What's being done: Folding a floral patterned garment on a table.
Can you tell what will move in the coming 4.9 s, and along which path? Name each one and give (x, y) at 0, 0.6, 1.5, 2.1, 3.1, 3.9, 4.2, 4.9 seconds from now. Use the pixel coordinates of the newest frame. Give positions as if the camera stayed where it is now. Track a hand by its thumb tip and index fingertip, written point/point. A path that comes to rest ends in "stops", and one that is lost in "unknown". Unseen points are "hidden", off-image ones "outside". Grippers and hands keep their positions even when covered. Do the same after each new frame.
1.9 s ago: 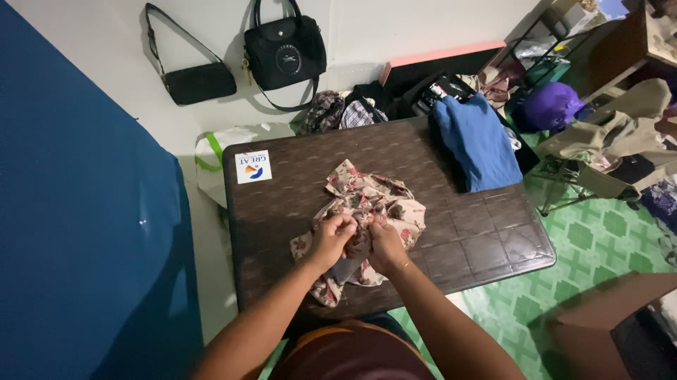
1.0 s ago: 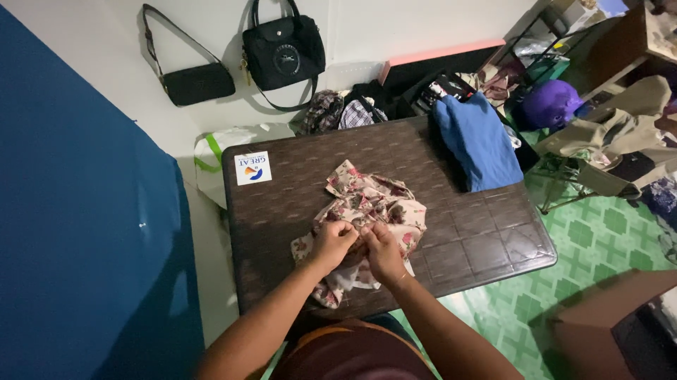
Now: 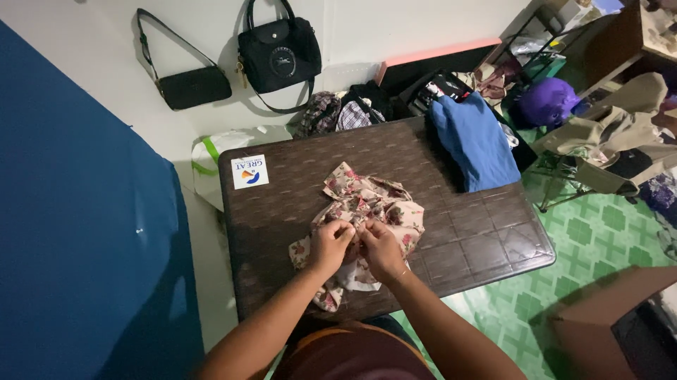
left hand: (353, 229)/(353, 231) (339, 226)/(347, 225) (347, 243)/(347, 236) (345, 239)/(347, 233) (343, 250)/(345, 243) (343, 243)/(337, 240) (345, 244)/(338, 244) (344, 250)/(346, 244)
right hand: (361, 227)/(357, 232) (351, 240)/(351, 238) (356, 236)/(353, 240) (349, 241)/(347, 248) (360, 238)/(358, 242) (351, 246)/(350, 250) stops

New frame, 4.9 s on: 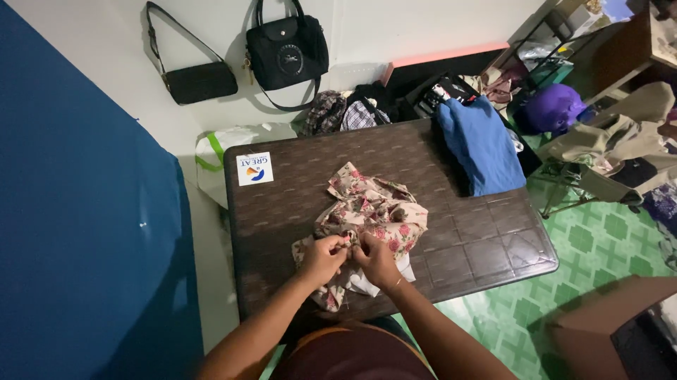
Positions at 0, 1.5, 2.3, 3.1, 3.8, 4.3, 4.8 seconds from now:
pink floral shirt: (365, 225) (364, 226) (368, 227) (378, 224) (376, 236) (399, 230) (444, 219)
left hand: (346, 250)/(347, 243) (345, 248)/(343, 251) (354, 256)/(353, 257) (396, 262)/(389, 255) (362, 246)/(357, 234) (417, 183)/(450, 152) (463, 133)/(484, 86)
right hand: (354, 249)/(355, 249) (351, 250)/(352, 247) (381, 249)/(374, 251) (390, 262)/(394, 241) (424, 227)/(435, 225) (450, 176)/(436, 172) (513, 114)/(493, 100)

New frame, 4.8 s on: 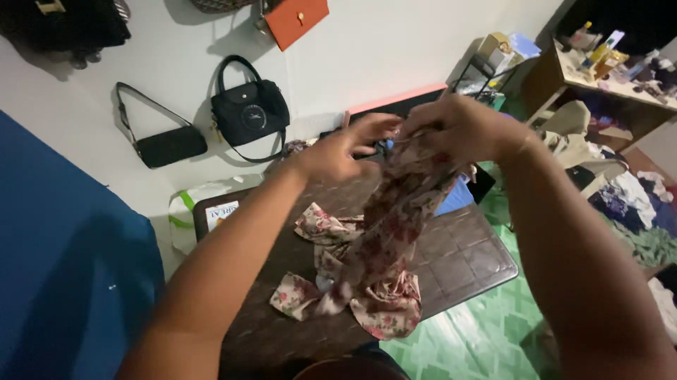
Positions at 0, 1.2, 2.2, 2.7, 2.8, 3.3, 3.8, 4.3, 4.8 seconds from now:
pink floral shirt: (381, 237) (346, 188) (345, 201) (366, 215) (366, 216) (346, 212) (345, 212) (358, 214) (351, 182)
left hand: (381, 162)/(393, 122) (266, 58)/(263, 54) (291, 149)/(289, 147) (365, 151)/(362, 140) (374, 174)/(372, 156) (298, 116)/(298, 135) (295, 114)/(288, 110) (351, 186)/(335, 150) (233, 96)/(242, 94)
right hand: (419, 142)/(402, 133) (408, 73)/(417, 64) (418, 89)/(420, 76) (415, 91)/(417, 81) (416, 92)/(419, 81) (460, 89)/(405, 135) (417, 131)/(409, 126) (369, 114)/(363, 99) (480, 42)/(470, 49)

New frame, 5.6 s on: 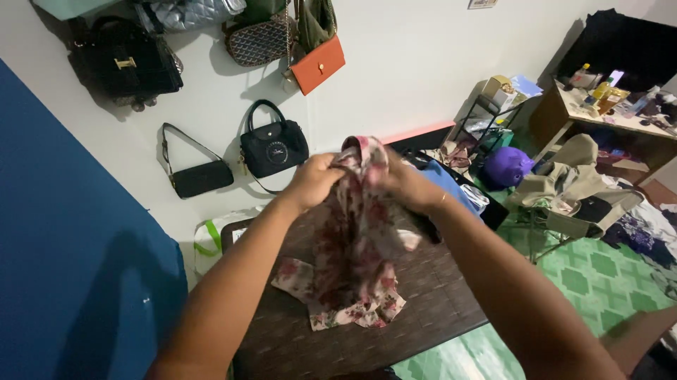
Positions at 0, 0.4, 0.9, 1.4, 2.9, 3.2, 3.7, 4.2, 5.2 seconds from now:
pink floral shirt: (354, 237) (339, 232) (336, 185) (331, 159) (335, 226) (336, 232) (334, 224) (371, 165) (424, 273)
left hand: (345, 173)/(352, 173) (298, 148)/(310, 148) (244, 74)/(263, 80) (230, 40)/(238, 49) (302, 139)/(307, 137) (322, 163)/(333, 161) (329, 163)/(322, 142) (329, 262)/(337, 237) (391, 294)/(381, 289)
right hand: (368, 179)/(361, 165) (392, 209)/(387, 208) (428, 79)/(418, 81) (432, 21)/(434, 39) (347, 142)/(349, 140) (354, 156)/(346, 148) (345, 145)/(340, 148) (433, 38)/(432, 30) (558, 227)/(548, 211)

